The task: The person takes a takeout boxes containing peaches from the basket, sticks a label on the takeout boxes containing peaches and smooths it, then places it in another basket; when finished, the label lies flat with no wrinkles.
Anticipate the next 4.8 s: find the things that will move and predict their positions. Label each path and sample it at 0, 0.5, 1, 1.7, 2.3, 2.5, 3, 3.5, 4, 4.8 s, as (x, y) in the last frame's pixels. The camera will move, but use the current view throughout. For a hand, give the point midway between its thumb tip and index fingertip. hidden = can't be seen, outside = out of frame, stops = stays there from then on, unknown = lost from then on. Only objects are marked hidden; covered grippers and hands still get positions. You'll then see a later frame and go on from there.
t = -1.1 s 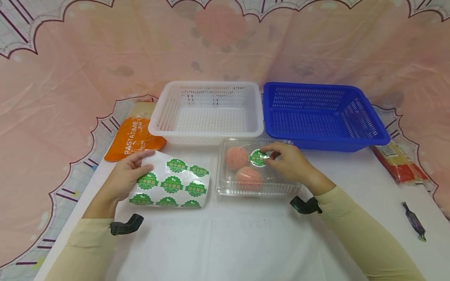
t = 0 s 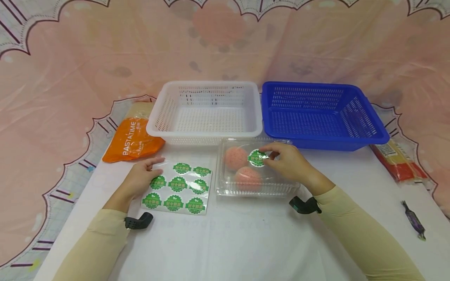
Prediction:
left hand: (160, 164) (158, 163) (161, 168) (160, 166) (161, 168) (161, 169) (162, 170) (162, 167) (164, 167) (176, 165)

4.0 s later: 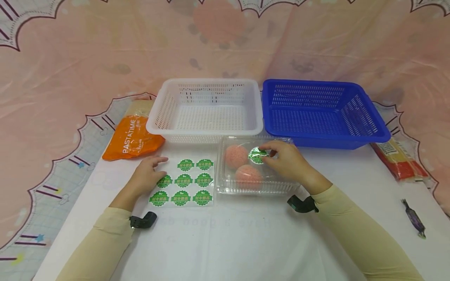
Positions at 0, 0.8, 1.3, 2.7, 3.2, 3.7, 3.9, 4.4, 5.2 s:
left hand: (164, 166) (176, 163) (188, 162) (220, 162) stops
right hand: (256, 153) (256, 154) (255, 153) (256, 154) (255, 154) (253, 156) (252, 156) (250, 157) (273, 153)

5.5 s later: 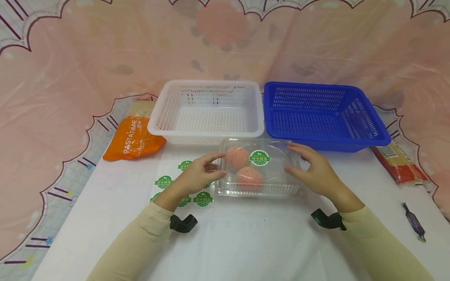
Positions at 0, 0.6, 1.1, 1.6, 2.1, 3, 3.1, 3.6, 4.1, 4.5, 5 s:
round green label: (259, 158) (259, 158) (259, 158) (260, 158) (261, 160) (265, 167) (266, 167) (274, 164) (281, 159) (291, 151) (304, 137)
clear takeout box of peaches: (259, 168) (259, 168) (259, 167) (260, 168) (261, 170) (267, 178) (268, 178) (276, 176) (283, 172) (293, 165) (303, 150)
left hand: (222, 164) (221, 165) (221, 164) (221, 165) (222, 167) (224, 175) (225, 176) (228, 172) (232, 165) (240, 155) (242, 148)
right hand: (281, 158) (286, 161) (287, 161) (287, 163) (289, 165) (295, 173) (297, 173) (310, 172) (319, 168) (332, 160) (346, 147)

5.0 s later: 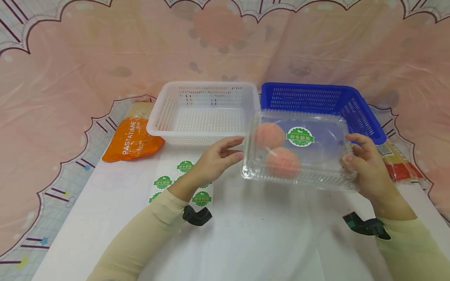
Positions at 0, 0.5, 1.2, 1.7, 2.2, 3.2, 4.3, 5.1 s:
round green label: (300, 137) (317, 125) (339, 114) (343, 111) (344, 109) (341, 94) (327, 104) (320, 109)
clear takeout box of peaches: (300, 149) (315, 136) (334, 125) (338, 122) (339, 120) (337, 108) (326, 114) (322, 117)
left hand: (239, 147) (245, 141) (262, 137) (265, 134) (269, 136) (272, 131) stops
right hand: (341, 145) (357, 135) (378, 125) (380, 123) (380, 122) (376, 101) (358, 105) (351, 106)

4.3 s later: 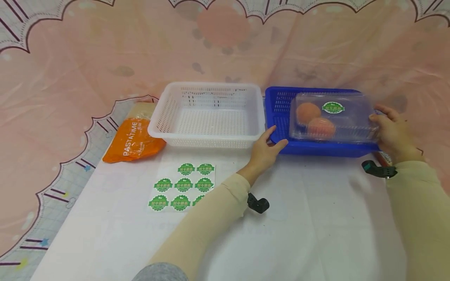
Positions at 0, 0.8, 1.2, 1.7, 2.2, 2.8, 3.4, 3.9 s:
round green label: (333, 108) (326, 113) (324, 111) stops
clear takeout box of peaches: (332, 118) (328, 122) (326, 120) (322, 119) stops
right hand: (365, 110) (358, 110) (356, 110) (352, 111) (349, 114) stops

